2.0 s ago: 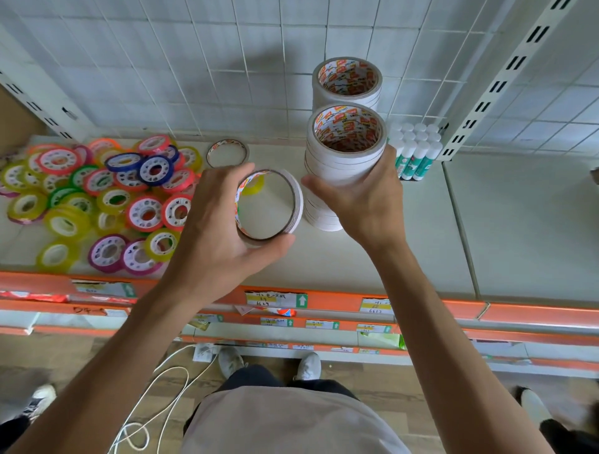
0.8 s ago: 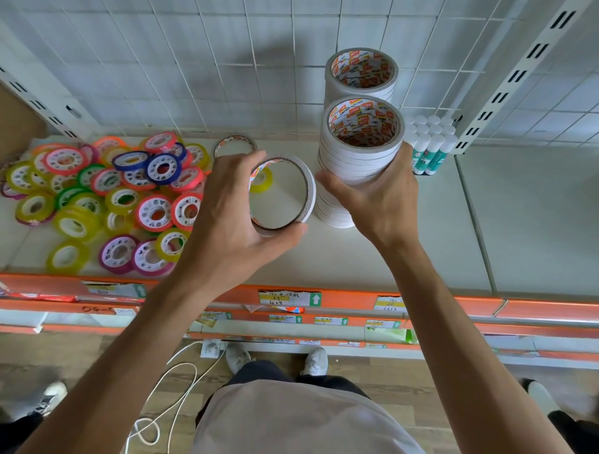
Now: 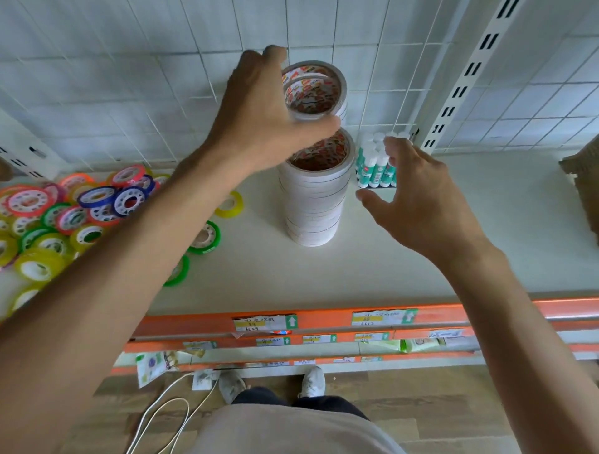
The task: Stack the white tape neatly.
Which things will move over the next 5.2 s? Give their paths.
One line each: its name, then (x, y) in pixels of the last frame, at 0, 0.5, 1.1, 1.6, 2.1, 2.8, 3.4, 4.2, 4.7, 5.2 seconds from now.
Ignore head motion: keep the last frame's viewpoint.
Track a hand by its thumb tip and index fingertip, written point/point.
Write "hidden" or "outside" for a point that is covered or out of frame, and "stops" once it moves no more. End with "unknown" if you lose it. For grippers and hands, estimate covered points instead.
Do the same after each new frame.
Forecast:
thin white tape roll: (203, 178) (203, 178) (203, 178) (203, 178) (203, 178) (188, 178) (193, 165) (188, 188) (306, 144) (314, 139)
left hand: (340, 117)/(292, 60) (344, 100)/(300, 68) (341, 107)/(300, 90) (273, 152)/(245, 118) (109, 260)/(92, 229) (64, 267)/(63, 234) (20, 282)/(37, 245) (128, 228)/(131, 183) (216, 201)/(222, 155) (225, 209)/(233, 168)
right hand: (360, 188)/(386, 142) (357, 187)/(380, 157) (348, 194)/(373, 170) (270, 267)/(291, 196) (145, 265)/(154, 220) (165, 190)/(191, 191) (171, 183)/(203, 154) (156, 215)/(208, 151) (257, 156)/(340, 92) (272, 152)/(351, 95)

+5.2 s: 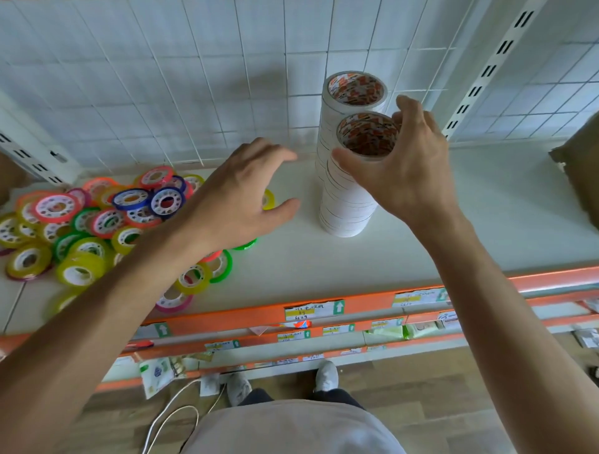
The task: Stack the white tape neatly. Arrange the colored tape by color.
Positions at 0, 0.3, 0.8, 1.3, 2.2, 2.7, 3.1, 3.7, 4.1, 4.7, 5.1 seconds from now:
thin white tape roll: (368, 136) (368, 136) (368, 136) (370, 137) (363, 137) (346, 138) (305, 121) (279, 99) (283, 90) stops
stack of white tape rolls: (354, 185) (354, 185) (354, 185) (354, 185) (350, 177) (334, 176) (302, 161) (280, 142) (283, 133) stops
red tape roll: (194, 245) (194, 245) (194, 245) (194, 245) (194, 245) (194, 245) (194, 245) (194, 245) (194, 245) (194, 245) (201, 269)
left hand: (299, 202)/(293, 165) (301, 204)/(296, 168) (304, 205)/(301, 167) (319, 208)/(313, 173) (331, 233)/(320, 208) (333, 235)/(319, 215) (303, 223)/(290, 198) (280, 201)/(266, 186) (278, 197)/(264, 183) (232, 267)/(217, 232) (212, 290)/(181, 253)
right hand: (336, 148)/(402, 96) (337, 151)/(402, 98) (335, 157)/(398, 99) (336, 159)/(397, 99) (348, 238)/(365, 205) (332, 237)/(350, 205) (301, 220)/(323, 191) (287, 195)/(303, 178) (290, 191)/(305, 182) (252, 254)/(249, 224) (235, 251)/(243, 226)

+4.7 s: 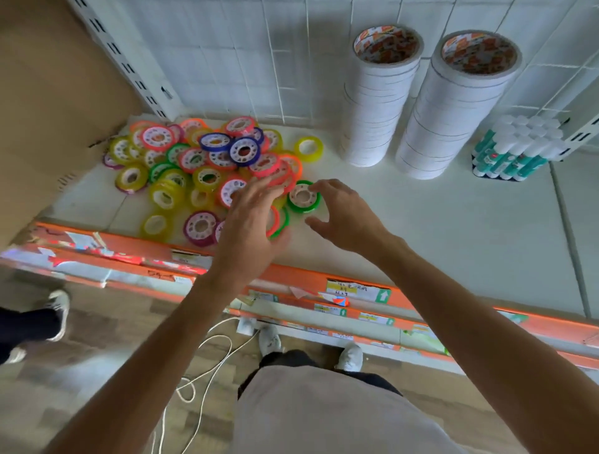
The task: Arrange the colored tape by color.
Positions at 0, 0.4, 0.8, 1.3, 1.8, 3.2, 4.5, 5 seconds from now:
green tape roll: (303, 196) (303, 200) (333, 225) (418, 241) (458, 195) (454, 193) stops
red tape roll: (265, 220) (257, 221) (258, 222) (363, 226) (414, 191) (408, 193) stops
red tape roll: (265, 165) (265, 165) (265, 165) (265, 165) (265, 165) (265, 165) (334, 189) (396, 216)
red tape roll: (234, 192) (234, 192) (234, 192) (234, 192) (234, 192) hidden (242, 189) (332, 211)
left hand: (286, 227)/(280, 189) (263, 243)/(244, 202) (268, 241)/(250, 206) (365, 246)/(357, 215) (423, 206)/(408, 187) (268, 219)/(258, 185) (246, 204)/(235, 172) (334, 228)/(327, 191)
right hand: (308, 220)/(312, 190) (293, 213)/(306, 190) (322, 243)/(338, 213) (406, 256)/(431, 230) (447, 206)/(475, 182) (300, 203)/(310, 180) (316, 208)/(341, 172) (378, 233)/(407, 201)

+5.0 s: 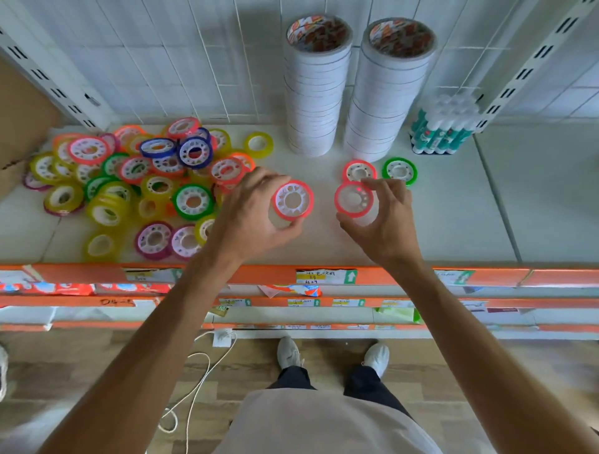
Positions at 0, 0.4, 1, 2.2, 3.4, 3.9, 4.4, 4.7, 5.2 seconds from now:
red tape roll: (354, 198) (361, 172) (363, 171) hidden hidden hidden hidden hidden hidden
red tape roll: (293, 200) (322, 188) (321, 186) (367, 169) stops
left hand: (298, 217)/(286, 182) (327, 201)/(316, 180) (330, 197)/(316, 175) (380, 177)/(357, 165) (377, 182)/(353, 159) (376, 187)/(353, 164) (379, 190)/(353, 163) stops
right hand: (340, 216)/(362, 182) (348, 180)/(379, 158) (348, 180)/(381, 159) (389, 202)/(401, 191) (380, 203)/(392, 194) stops

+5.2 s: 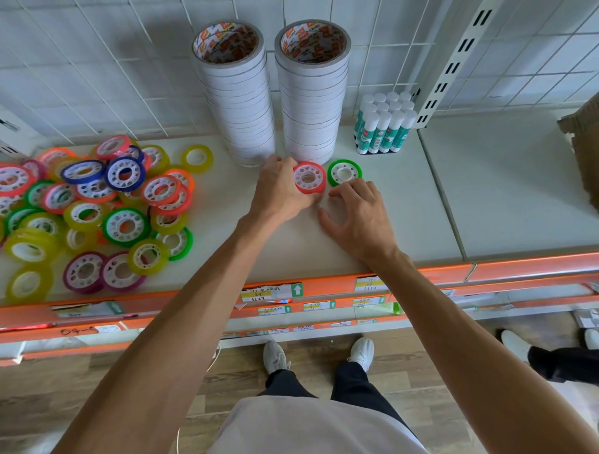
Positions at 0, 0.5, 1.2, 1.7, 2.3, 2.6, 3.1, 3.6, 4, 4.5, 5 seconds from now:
red tape roll: (162, 190) (162, 190) (142, 188) (208, 205) (304, 176) (304, 173) (305, 173) (305, 173) (305, 173) hidden hidden
red tape roll: (174, 200) hidden hidden (169, 195) (261, 216) (263, 217) (260, 221) (259, 222) (259, 221) (303, 167) (307, 171)
left hand: (324, 198)/(299, 171) (241, 223)/(218, 184) (139, 228)/(120, 204) (185, 206)/(157, 188) (271, 230)/(253, 204) (274, 230)/(257, 204) (275, 233)/(255, 209) (277, 234)/(254, 208) (276, 234)/(255, 208) (320, 184)/(293, 160) (322, 185)/(296, 162)
right hand: (322, 209)/(335, 200) (279, 215)/(286, 198) (136, 202)/(159, 169) (203, 227)/(218, 187) (291, 193)/(318, 167) (290, 190)/(321, 162) (290, 187)/(323, 160) (291, 188)/(324, 161) (293, 193)/(323, 163) (336, 229)/(342, 207) (338, 227)/(342, 208)

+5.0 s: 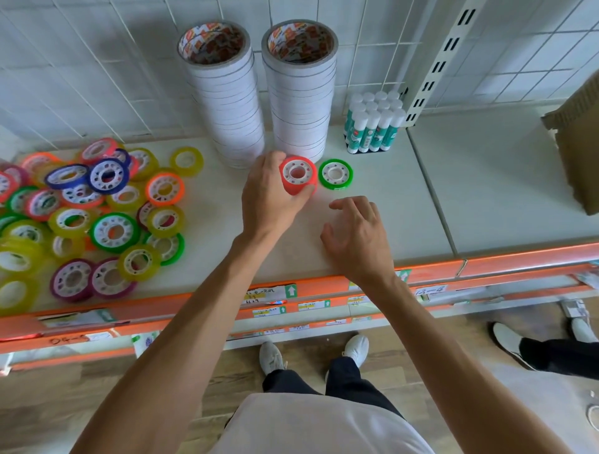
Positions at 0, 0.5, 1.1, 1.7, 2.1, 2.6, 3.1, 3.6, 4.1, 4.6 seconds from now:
yellow tape roll: (139, 262) (139, 262) (139, 262) (139, 262) (139, 262) (139, 262) (139, 262) (138, 259) (241, 243) (310, 234)
yellow tape roll: (166, 221) (166, 221) (166, 221) (166, 221) (166, 221) (166, 221) (166, 221) (183, 238) (288, 232) (364, 210)
left hand: (314, 185)/(287, 163) (317, 184)/(285, 159) (318, 190)/(289, 163) (317, 189)/(288, 166) (317, 187)/(289, 166) (257, 226)/(218, 184) (124, 281)/(85, 238) (147, 274)/(122, 244) (248, 262)/(231, 229) (321, 254)/(304, 223)
right hand: (330, 226)/(333, 207) (329, 226)/(333, 208) (329, 226)/(333, 210) (329, 226)/(333, 210) (329, 227)/(332, 212) (277, 223)/(281, 201) (158, 244)/(168, 202) (172, 258)/(184, 216) (277, 251)/(298, 210) (354, 226)/(375, 196)

